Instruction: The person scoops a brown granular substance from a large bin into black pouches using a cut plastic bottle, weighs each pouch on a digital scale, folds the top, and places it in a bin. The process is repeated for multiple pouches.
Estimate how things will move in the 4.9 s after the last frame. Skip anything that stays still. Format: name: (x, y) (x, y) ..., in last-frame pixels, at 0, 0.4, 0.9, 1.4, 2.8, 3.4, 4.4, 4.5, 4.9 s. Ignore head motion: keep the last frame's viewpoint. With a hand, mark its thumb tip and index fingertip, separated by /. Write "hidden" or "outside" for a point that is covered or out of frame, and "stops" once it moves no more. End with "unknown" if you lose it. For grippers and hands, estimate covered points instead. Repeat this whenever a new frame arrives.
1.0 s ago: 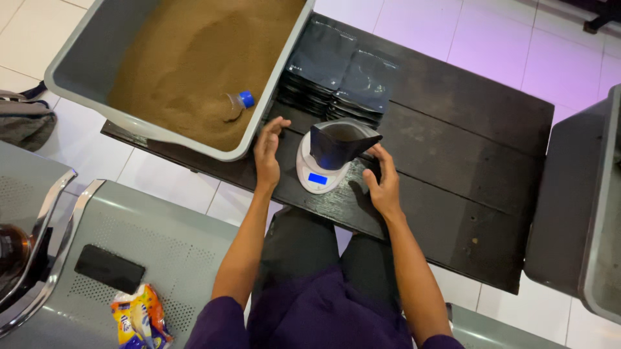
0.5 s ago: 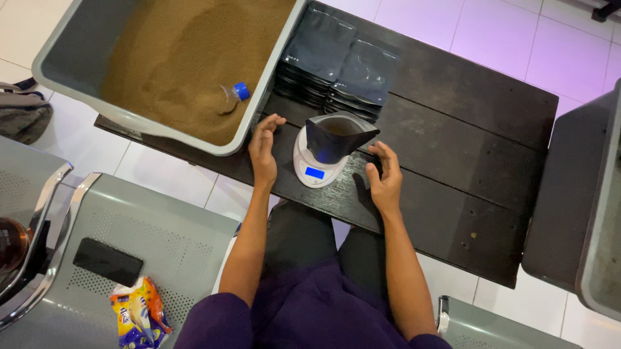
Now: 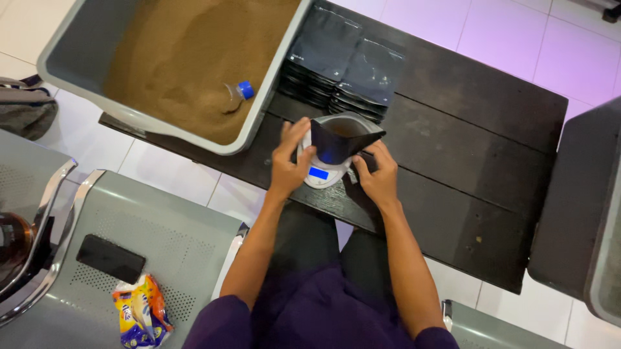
filled black stand-up pouch: (341, 141) (299, 111) (266, 91) (271, 91) (336, 135) (336, 135) (418, 188) (421, 188) (422, 194)
left hand: (314, 145)/(310, 124) (292, 125)/(292, 117) (281, 124)/(272, 112) (281, 123)/(270, 110) (279, 132)/(282, 116) (288, 134)/(288, 120) (408, 174)/(410, 171) (419, 189)/(420, 168) (416, 187)/(428, 183)
right hand: (354, 155)/(359, 150) (312, 163)/(335, 124) (286, 127)/(303, 81) (296, 133)/(318, 84) (368, 162)/(379, 143) (375, 157)/(378, 146) (449, 189)/(447, 187) (436, 190)/(445, 182) (432, 190)/(433, 188)

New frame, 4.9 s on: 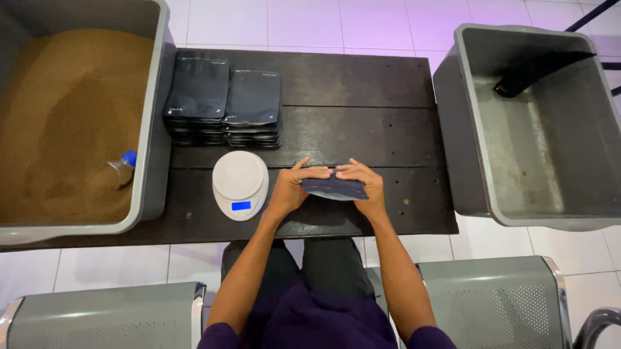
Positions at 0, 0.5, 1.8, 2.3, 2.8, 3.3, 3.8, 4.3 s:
filled black stand-up pouch: (333, 186) (323, 186) (328, 185) (328, 185) (379, 135) (536, 98) (527, 132) (542, 109)
left hand: (322, 183)/(329, 176) (327, 181)/(330, 175) (321, 180)/(325, 172) (328, 189)/(323, 164) (373, 143)/(373, 119) (532, 95)/(544, 87) (537, 119)/(531, 119) (536, 111)/(541, 89)
right hand: (336, 180)/(337, 178) (332, 179)/(335, 177) (349, 174)/(351, 174) (334, 194)/(339, 164) (370, 149)/(389, 116) (536, 108)/(556, 94) (503, 143)/(528, 140) (514, 118)/(551, 116)

